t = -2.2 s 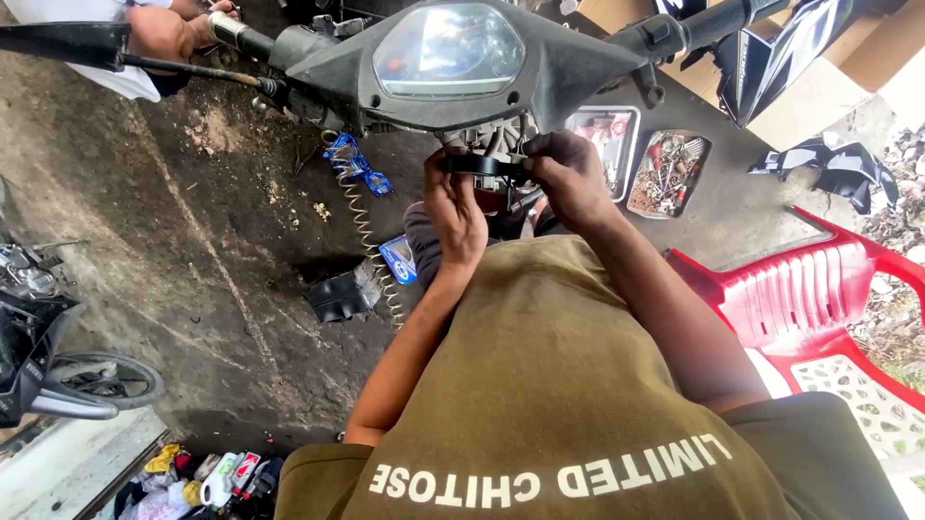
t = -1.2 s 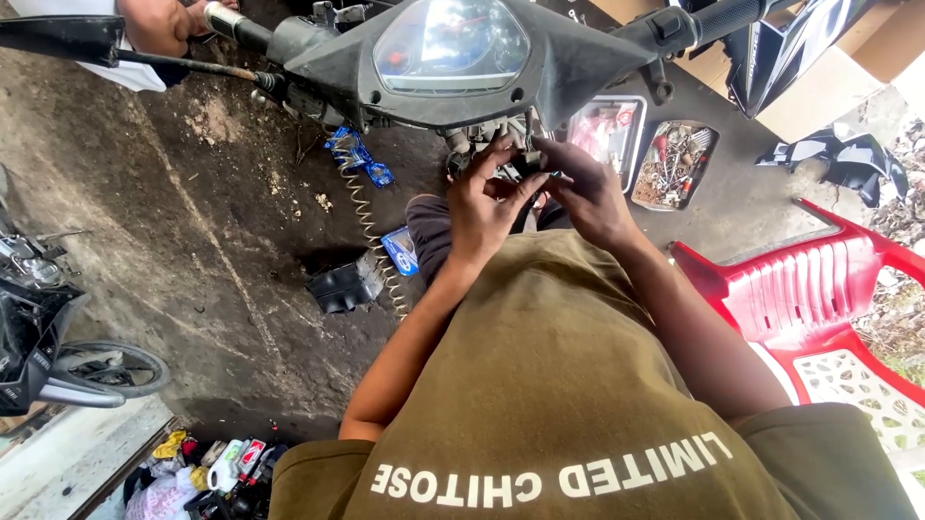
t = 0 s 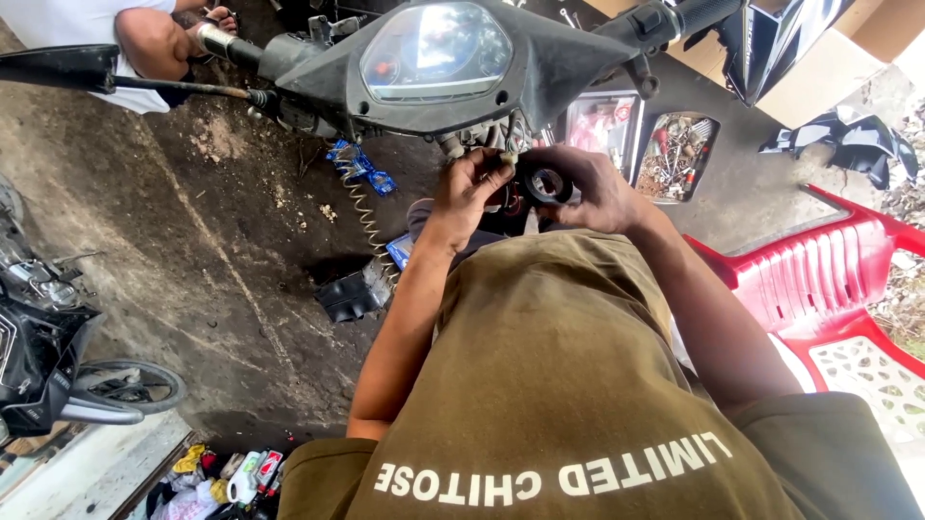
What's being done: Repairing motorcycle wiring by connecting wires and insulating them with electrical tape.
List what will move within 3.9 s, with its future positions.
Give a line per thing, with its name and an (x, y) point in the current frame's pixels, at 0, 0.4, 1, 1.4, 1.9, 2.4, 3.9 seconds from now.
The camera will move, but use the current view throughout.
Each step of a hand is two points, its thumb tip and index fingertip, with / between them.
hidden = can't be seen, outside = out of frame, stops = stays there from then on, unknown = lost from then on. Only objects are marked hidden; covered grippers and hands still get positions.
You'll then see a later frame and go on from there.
black electrical tape roll: (546, 183) (537, 198) (509, 192) (503, 201) (478, 188) (493, 203) (513, 168)
white connector with coloured wires: (509, 157) (516, 157) (515, 154) (514, 157) (521, 153) (517, 154) (534, 157)
left hand: (510, 162)/(510, 160) (523, 160)/(516, 155) (524, 208)/(506, 161) (506, 207)/(500, 179) (481, 192)/(481, 172) (491, 199)/(488, 179) (530, 172)/(528, 155)
right hand: (533, 213)/(522, 158) (522, 229)/(524, 169) (516, 158)/(520, 139) (515, 164)/(518, 164) (521, 160)/(519, 166) (526, 162)/(514, 158) (526, 171)/(518, 149)

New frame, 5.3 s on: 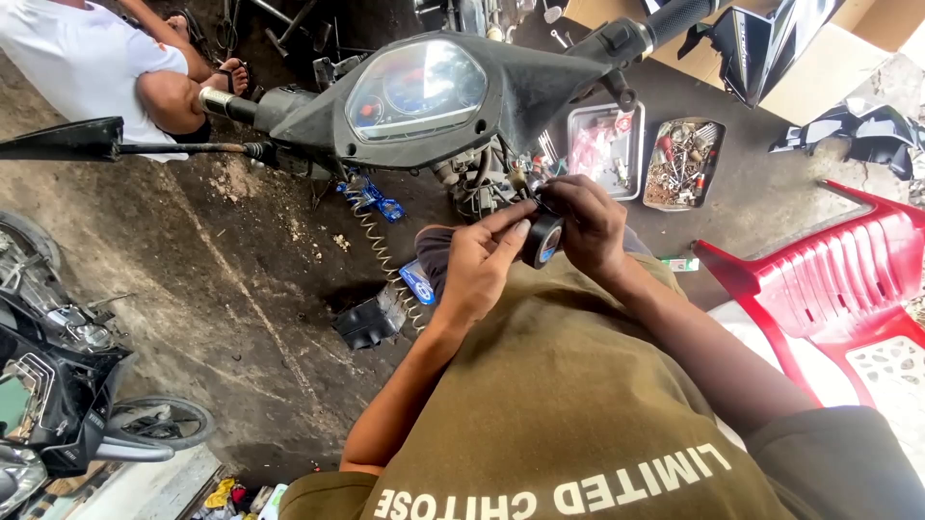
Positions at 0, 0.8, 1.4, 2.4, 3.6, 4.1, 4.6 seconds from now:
black electrical tape roll: (542, 238) (590, 205) (577, 188) (563, 212) (566, 212) stops
left hand: (529, 220)/(540, 200) (540, 178)/(527, 160) (497, 179)/(516, 162) (504, 198)/(510, 168) (516, 187)/(510, 164) (529, 176)/(510, 172) (534, 175)/(519, 171)
right hand: (549, 194)/(539, 187) (562, 213)/(552, 183) (550, 173)/(549, 175) (533, 205)/(534, 209) (535, 215)/(539, 190) (539, 212)/(538, 198) (542, 211)/(539, 201)

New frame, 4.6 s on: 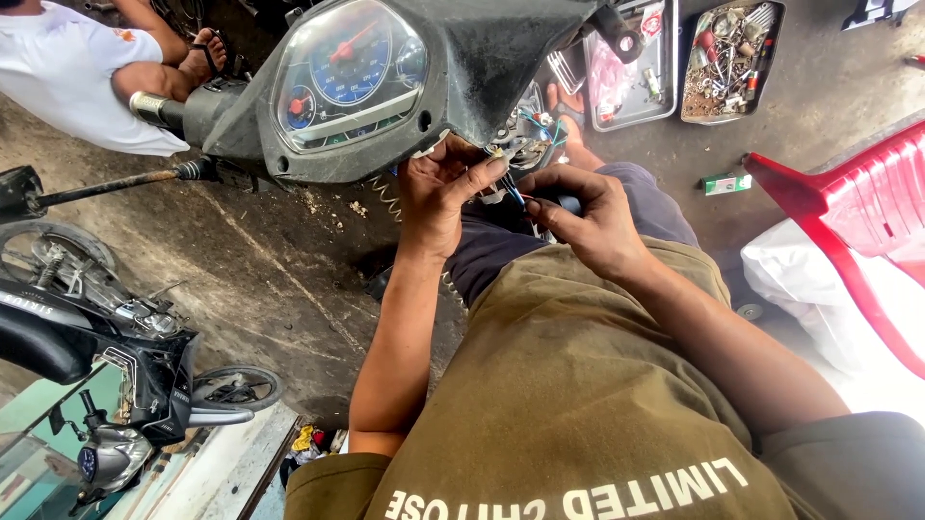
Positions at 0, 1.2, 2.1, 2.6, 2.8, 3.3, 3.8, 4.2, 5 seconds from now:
black electrical tape roll: (561, 208) (548, 205) (571, 216) (594, 194) (609, 173) (593, 244) (565, 267) (529, 310) (460, 358)
left hand: (511, 163)/(492, 159) (505, 168)/(485, 162) (504, 175)/(492, 125) (547, 194)/(537, 191) (529, 182)/(536, 191) (534, 231)/(515, 190) (543, 266)/(538, 258) (506, 301)/(499, 296) (442, 349)/(443, 336)
right hand: (528, 204)/(523, 191) (516, 190)/(516, 179) (573, 189)/(557, 152) (597, 159)/(581, 139) (618, 137)/(601, 130) (582, 237)/(565, 224) (553, 275)/(537, 254) (509, 312)/(501, 302) (449, 378)/(435, 323)

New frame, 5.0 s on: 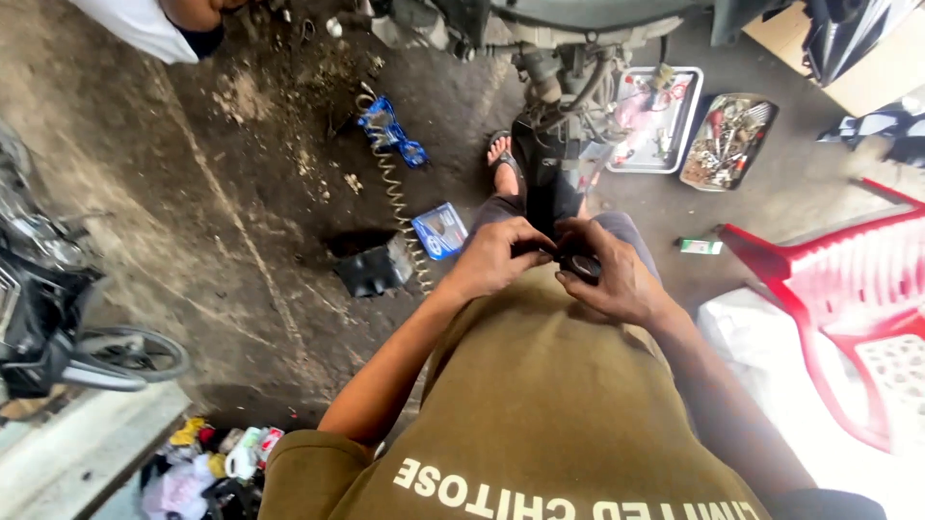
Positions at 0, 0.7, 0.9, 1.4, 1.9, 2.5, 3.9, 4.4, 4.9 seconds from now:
black electrical tape roll: (577, 264) (682, 303) (696, 297) (749, 297) (751, 275) (766, 258) (687, 246) (815, 211) (712, 187)
left hand: (550, 258)/(554, 246) (620, 248)/(614, 225) (652, 256)/(651, 241) (682, 260)/(679, 256) (675, 201)/(677, 224) (680, 164)/(686, 152) (649, 192)/(649, 192) (587, 189)/(587, 208) (643, 177)/(646, 160)
right hand: (557, 284)/(559, 225) (683, 284)/(648, 252) (684, 288)/(661, 267) (748, 275)/(703, 250) (736, 269)/(715, 264) (787, 227)/(747, 217) (669, 225)/(668, 216) (825, 174)/(789, 183) (726, 145)/(706, 146)

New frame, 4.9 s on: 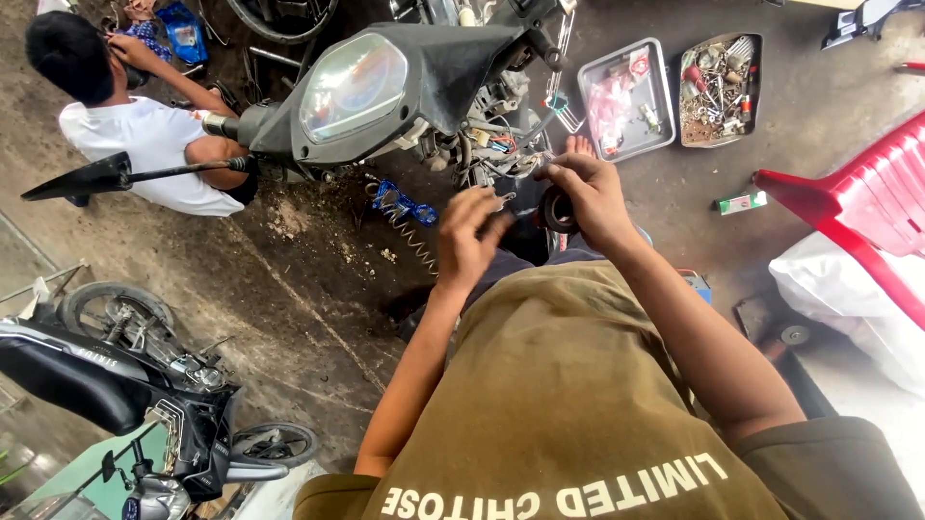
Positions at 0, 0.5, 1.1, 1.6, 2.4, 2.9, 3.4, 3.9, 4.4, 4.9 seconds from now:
black electrical tape roll: (559, 208) (538, 191) (530, 194) (519, 205) (516, 187) (525, 172) (512, 185) (523, 196) (522, 185) (511, 177)
white connector with coloured wires: (476, 142) (483, 144) (453, 150) (435, 154) (422, 155) (420, 138) (427, 131) (423, 125) stops
left hand: (510, 216)/(502, 203) (496, 164)/(495, 159) (485, 177)/(484, 170) (477, 178)/(480, 173) (472, 180)/(477, 175) (482, 146)/(481, 130) stops
right hand: (550, 171)/(539, 175) (514, 163)/(502, 151) (501, 176)/(501, 159) (494, 175)/(489, 168) (492, 180)/(495, 174) (514, 160)/(514, 161) (501, 170)/(508, 179) (514, 185)/(517, 193) (512, 171)/(501, 162) (498, 153)/(498, 152)

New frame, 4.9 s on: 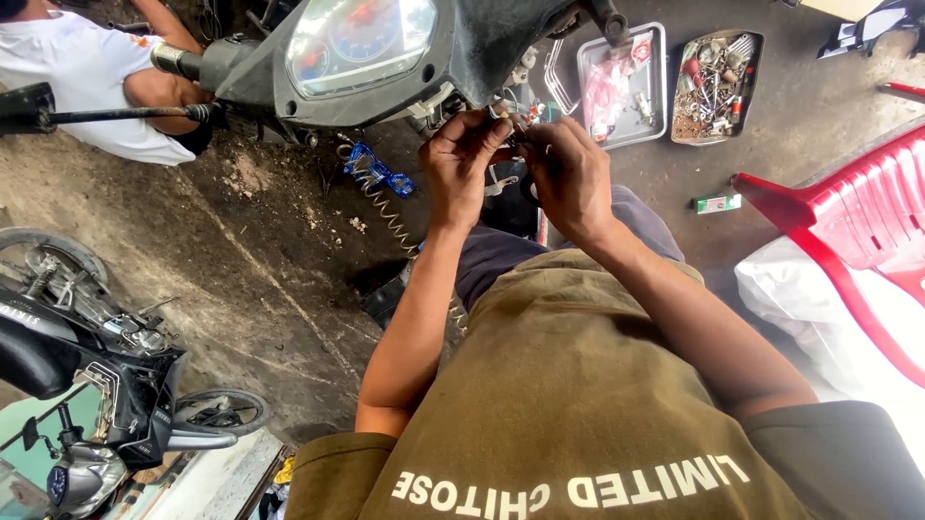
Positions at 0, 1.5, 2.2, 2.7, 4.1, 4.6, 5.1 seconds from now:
black electrical tape roll: (541, 170) (535, 156) (537, 155) (567, 182) (602, 212) (582, 201) (584, 206)
left hand: (512, 121)/(507, 115) (512, 116)/(511, 116) (509, 116)/(506, 113) (518, 115)/(515, 109) (559, 211)/(553, 185) (562, 200)/(565, 192) (556, 188)/(554, 185)
right hand: (528, 141)/(529, 139) (524, 158)/(529, 143) (527, 161)/(533, 144) (551, 175)/(554, 166) (613, 152)/(594, 169) (588, 143)/(579, 163) (556, 225)/(562, 183)

